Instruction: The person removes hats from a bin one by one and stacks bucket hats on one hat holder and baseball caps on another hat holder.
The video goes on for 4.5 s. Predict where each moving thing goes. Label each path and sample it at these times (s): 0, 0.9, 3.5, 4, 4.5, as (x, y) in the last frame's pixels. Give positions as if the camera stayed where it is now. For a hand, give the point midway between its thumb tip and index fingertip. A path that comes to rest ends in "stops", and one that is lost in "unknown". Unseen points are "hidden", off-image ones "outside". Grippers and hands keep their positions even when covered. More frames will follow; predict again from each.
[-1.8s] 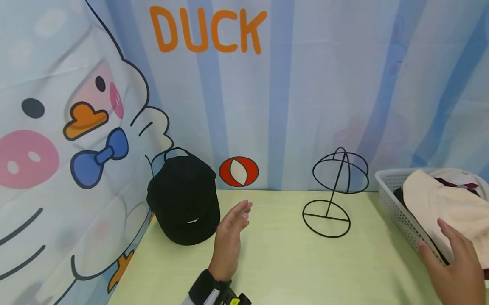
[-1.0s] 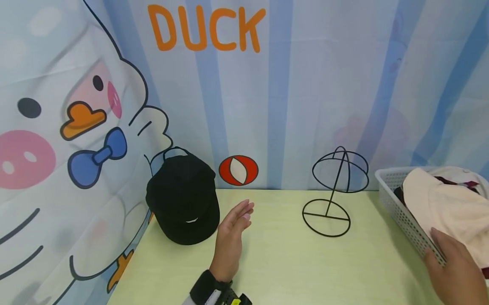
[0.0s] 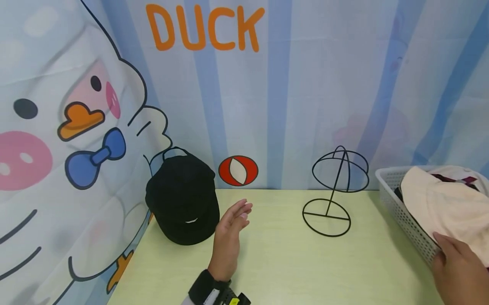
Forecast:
cream bucket hat with black lining: (451, 209) (451, 207) hidden hidden (382, 256)
right hand: (428, 235) (443, 229) unknown

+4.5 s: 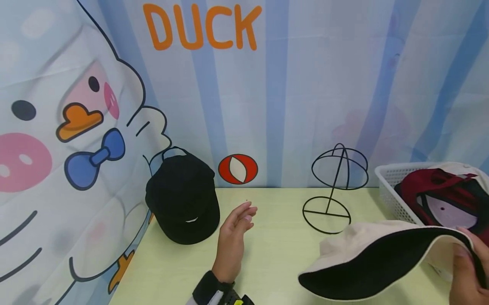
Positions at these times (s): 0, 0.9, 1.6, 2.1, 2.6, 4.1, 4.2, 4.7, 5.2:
cream bucket hat with black lining: (382, 252) (337, 232) (319, 230) (307, 234) (306, 237) (308, 256) (307, 256) (304, 257) (303, 253)
left hand: (249, 204) (248, 201) (280, 225) (284, 231) (279, 228) (269, 220) (268, 219) (263, 214) (255, 209)
right hand: (442, 227) (372, 208) (341, 209) (333, 213) (330, 216) (342, 211) (342, 212) (344, 212) (350, 214)

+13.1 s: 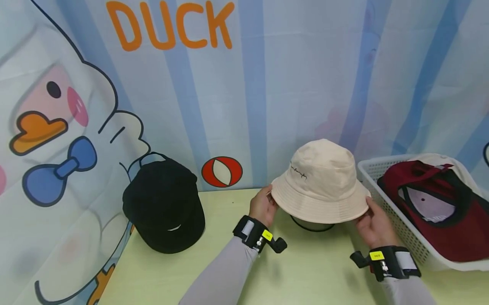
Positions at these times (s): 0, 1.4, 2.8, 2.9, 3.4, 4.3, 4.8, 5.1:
left hand: (271, 181) (264, 189) (252, 199) (252, 200) (252, 200) (257, 203) stops
right hand: (355, 191) (355, 198) (378, 203) (382, 201) (404, 196) (403, 203) (403, 204) (408, 205)

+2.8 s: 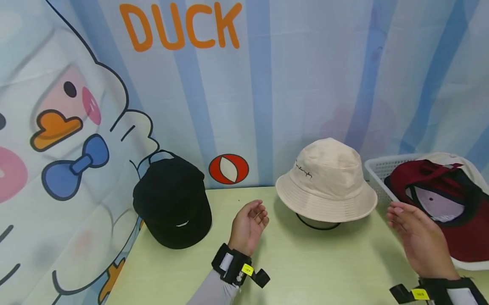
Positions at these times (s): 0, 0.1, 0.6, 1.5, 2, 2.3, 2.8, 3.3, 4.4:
maroon COLORADO baseball cap: (442, 205) (442, 205) (442, 205) (442, 205) (443, 204) (444, 203) (445, 199) (442, 192) (422, 169)
left hand: (258, 197) (258, 198) (258, 198) (262, 201) (264, 202) (265, 203) (266, 203) (267, 203) (271, 202)
right hand: (384, 202) (389, 199) (412, 195) (410, 202) (410, 204) (416, 204) (422, 202) (430, 197) (431, 192)

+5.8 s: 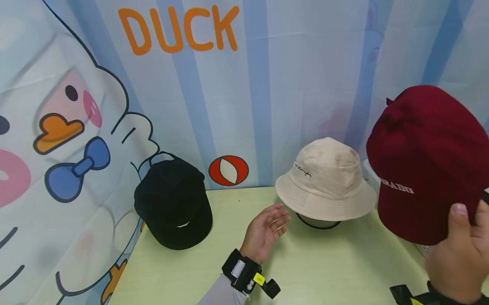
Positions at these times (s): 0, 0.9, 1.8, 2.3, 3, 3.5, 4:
maroon COLORADO baseball cap: (428, 163) (376, 167) (332, 181) (320, 185) (306, 176) (292, 170) (286, 170)
left hand: (276, 203) (282, 202) (286, 199) (287, 202) (275, 196) (264, 190) (260, 188)
right hand: (440, 192) (397, 187) (356, 190) (344, 193) (329, 194) (318, 196) (310, 197)

